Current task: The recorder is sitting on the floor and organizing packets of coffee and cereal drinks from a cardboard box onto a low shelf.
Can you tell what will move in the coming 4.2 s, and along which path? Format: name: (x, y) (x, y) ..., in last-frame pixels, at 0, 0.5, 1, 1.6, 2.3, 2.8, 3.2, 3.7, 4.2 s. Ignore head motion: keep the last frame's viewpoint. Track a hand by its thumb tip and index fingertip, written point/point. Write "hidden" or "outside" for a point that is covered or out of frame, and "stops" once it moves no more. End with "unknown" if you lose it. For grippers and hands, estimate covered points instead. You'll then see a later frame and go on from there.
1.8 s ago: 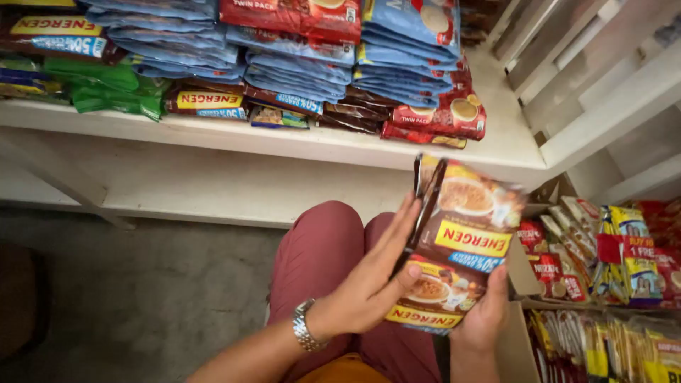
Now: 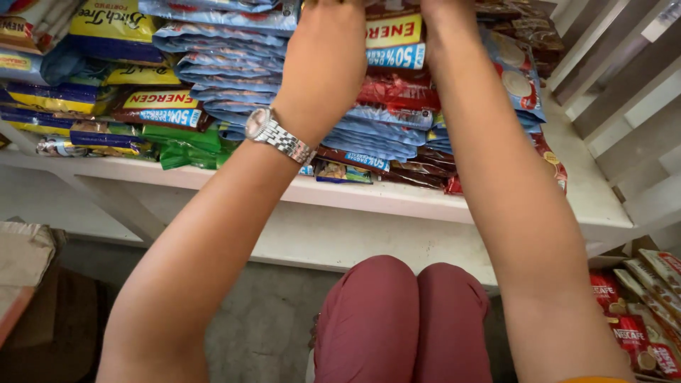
brown Energen sachet bundle: (389, 32) (406, 35) (396, 31) (371, 31) hidden hidden hidden hidden hidden
left hand: (346, 40)/(358, 3) (394, 14)/(381, 10) (372, 26)/outside (329, 79)/(356, 34) outside outside outside outside outside

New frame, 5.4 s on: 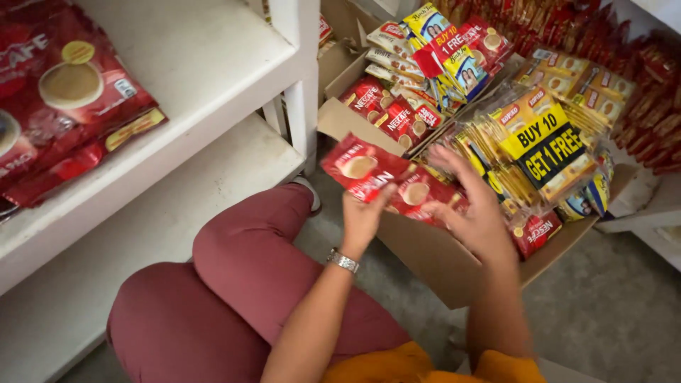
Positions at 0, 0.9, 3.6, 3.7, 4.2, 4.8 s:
red Nescafe Original sachet strip: (396, 183) (459, 205) (312, 337) (314, 338) (256, 382) (273, 366)
left hand: (393, 188)/(390, 179) (411, 231)/(425, 184) outside outside outside outside
right hand: (421, 202)/(436, 155) (568, 176)/(544, 157) (460, 231)/(448, 224) (452, 237)/(441, 233) (409, 240)/(402, 239) (383, 249)/(378, 248)

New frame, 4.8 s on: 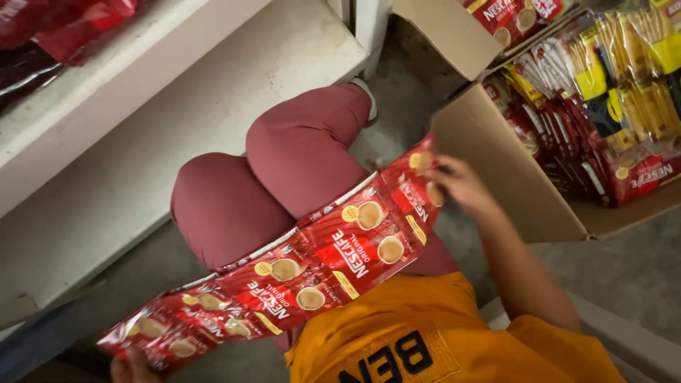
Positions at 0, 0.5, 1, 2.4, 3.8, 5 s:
red Nescafe Original sachet strip: (298, 271) (308, 277) (361, 214) (281, 252) (337, 215) (302, 215)
left hand: (138, 346)/(130, 338) (155, 334)/(162, 325) (130, 314)/(86, 318) (367, 230)/(352, 190) (379, 193)/(339, 137) (182, 356)/(152, 358)
right hand: (425, 176)/(421, 173) (422, 184)/(413, 155) (516, 123)/(544, 83) (394, 185)/(407, 137) (432, 195)/(434, 158) (442, 149)/(436, 125)

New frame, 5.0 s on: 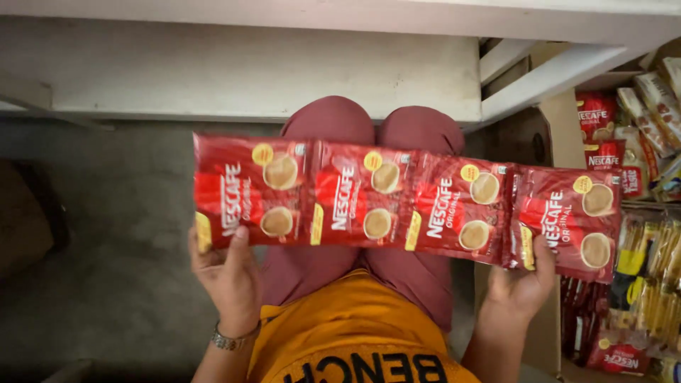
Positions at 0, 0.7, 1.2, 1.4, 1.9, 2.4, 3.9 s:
red Nescafe Original sachet strip: (406, 202) (404, 199) (395, 194) (397, 189) (433, 193) (420, 195) (589, 114)
left hand: (245, 230)/(222, 214) (367, 246)/(373, 185) (351, 220)/(373, 184) (360, 221)/(380, 181) (382, 221)/(387, 185) (376, 206)/(379, 173) (454, 128)/outside
right hand: (541, 239)/(547, 218) (457, 246)/(470, 233) (416, 250)/(449, 207) (413, 245)/(466, 202) (393, 241)/(458, 194) (542, 210)/(545, 152) (680, 235)/outside

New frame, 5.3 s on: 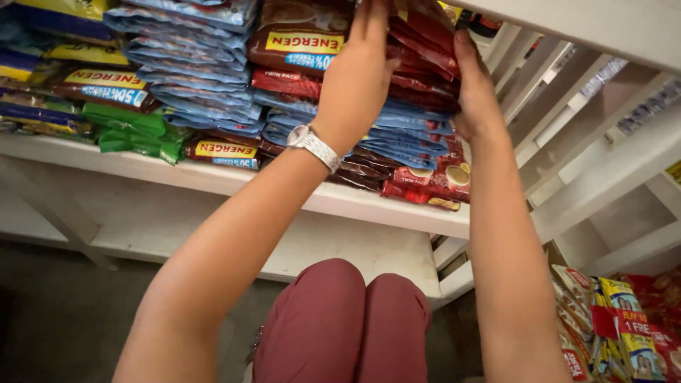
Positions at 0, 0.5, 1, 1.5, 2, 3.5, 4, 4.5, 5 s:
left hand: (396, 57)/outside (372, 63)/(391, 21) (365, 63)/(385, 2) (364, 63)/(397, 3) (383, 84)/(403, 8) (489, 250)/(512, 228) outside/(532, 371) outside/(515, 375) outside/(530, 377)
right hand: (467, 39)/(446, 34) (462, 45)/(440, 41) (484, 37)/(450, 39) (479, 28)/(432, 25) (446, 67)/(460, 35) (492, 273)/(496, 253) outside outside outside

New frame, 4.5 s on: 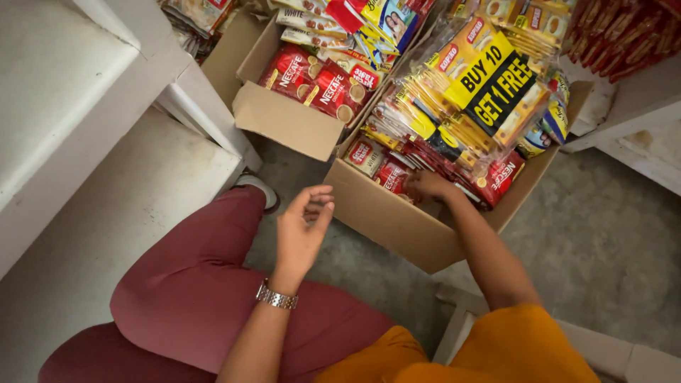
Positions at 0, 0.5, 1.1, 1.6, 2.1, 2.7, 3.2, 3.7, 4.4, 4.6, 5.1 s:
yellow Kopiko Buy 10 Get 1 Free pack: (490, 83) (490, 83) (465, 86) (332, 185) (238, 192) outside outside outside outside outside outside
left hand: (330, 205)/(329, 188) (333, 200)/(333, 184) (341, 201)/(340, 187) (341, 203)/(301, 157) (235, 254)/(179, 197) outside (1, 184)/outside outside outside outside (170, 197)/(163, 178)
right hand: (407, 186)/(405, 191) (463, 141)/(456, 143) (489, 118)/(480, 117) unknown

